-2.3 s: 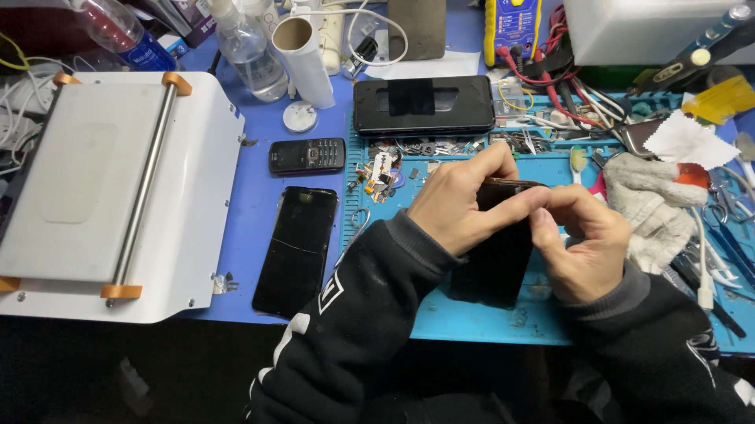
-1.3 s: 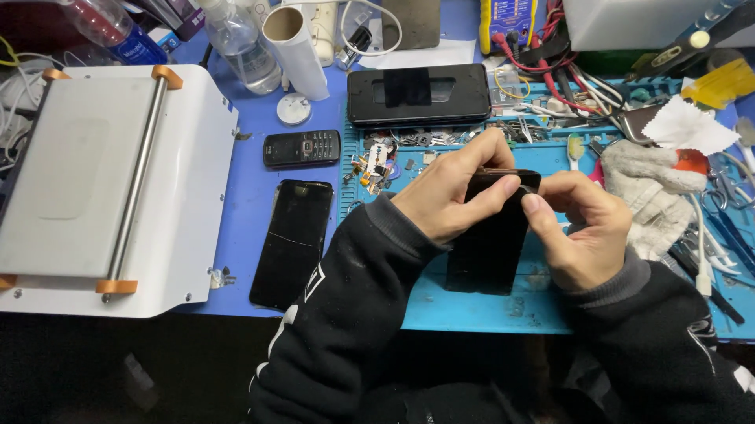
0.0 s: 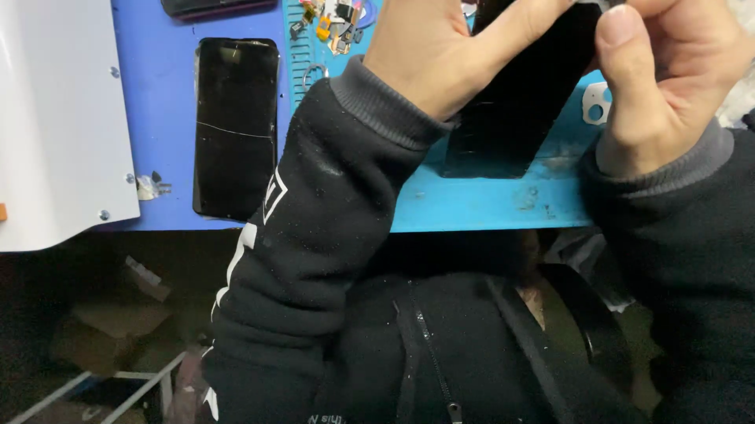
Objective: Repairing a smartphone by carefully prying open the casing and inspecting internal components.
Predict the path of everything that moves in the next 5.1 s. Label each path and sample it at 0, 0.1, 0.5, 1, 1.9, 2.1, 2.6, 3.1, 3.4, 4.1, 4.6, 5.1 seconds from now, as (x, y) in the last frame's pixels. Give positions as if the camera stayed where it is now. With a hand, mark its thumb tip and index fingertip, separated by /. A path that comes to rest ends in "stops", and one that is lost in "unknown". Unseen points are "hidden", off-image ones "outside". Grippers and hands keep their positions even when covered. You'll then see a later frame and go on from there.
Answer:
black smartphone with cracked screen edge: (521, 85) (519, 91) (518, 102) (524, 100) (543, 96) (535, 94) (527, 91) (527, 91) (532, 85) (538, 89) stops
left hand: (564, 2)/outside (550, 18)/(547, 18) (552, 33)/(547, 30) (552, 28)/(552, 22) (549, 30)/(564, 25) (531, 28)/(542, 34) (542, 14)/(535, 20) (561, 7)/outside (569, 0)/outside outside outside outside
right hand: (605, 31)/(597, 53) (600, 39)/(591, 60) (606, 54)/(589, 72) (614, 44)/(596, 58) (642, 29)/(616, 32) (628, 49)/(607, 32) (609, 42)/(589, 32) (631, 5)/(593, 34) (586, 15)/(586, 33) (596, 18)/(600, 33) (604, 11)/(609, 15) (607, 7)/(612, 17)

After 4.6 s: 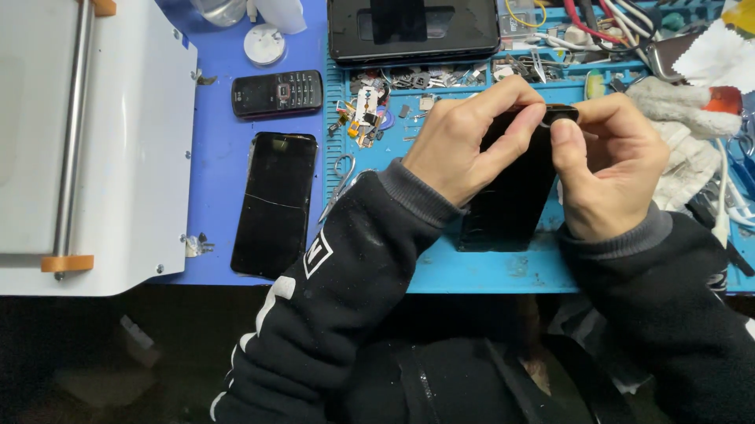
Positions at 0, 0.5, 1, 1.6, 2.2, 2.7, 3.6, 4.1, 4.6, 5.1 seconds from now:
right hand: (560, 126)/(565, 128) (563, 122)/(568, 128) (578, 121)/(570, 139) (568, 122)/(565, 131) (566, 124)/(568, 132) (582, 126)/(573, 142) (568, 143)/(566, 133) (567, 138)/(567, 143) (574, 128)/(570, 152) (566, 140)/(565, 140)

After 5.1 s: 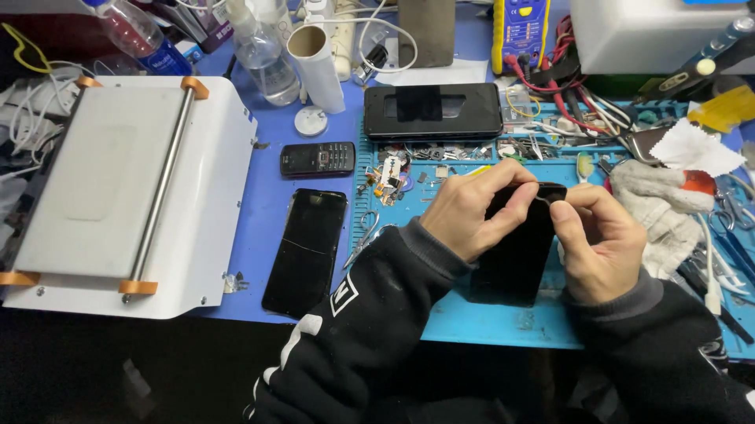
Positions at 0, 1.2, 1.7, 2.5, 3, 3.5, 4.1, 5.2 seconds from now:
left hand: (533, 194)/(530, 188) (533, 194)/(525, 185) (530, 189)/(527, 165) (533, 202)/(526, 193) (550, 197)/(524, 189) (538, 202)/(521, 188) (536, 198)/(516, 193) (542, 196)/(515, 188)
right hand: (558, 211)/(558, 210) (550, 212)/(556, 199) (532, 224)/(537, 212) (535, 226)/(537, 213) (541, 223)/(540, 211) (539, 225)/(540, 215) stops

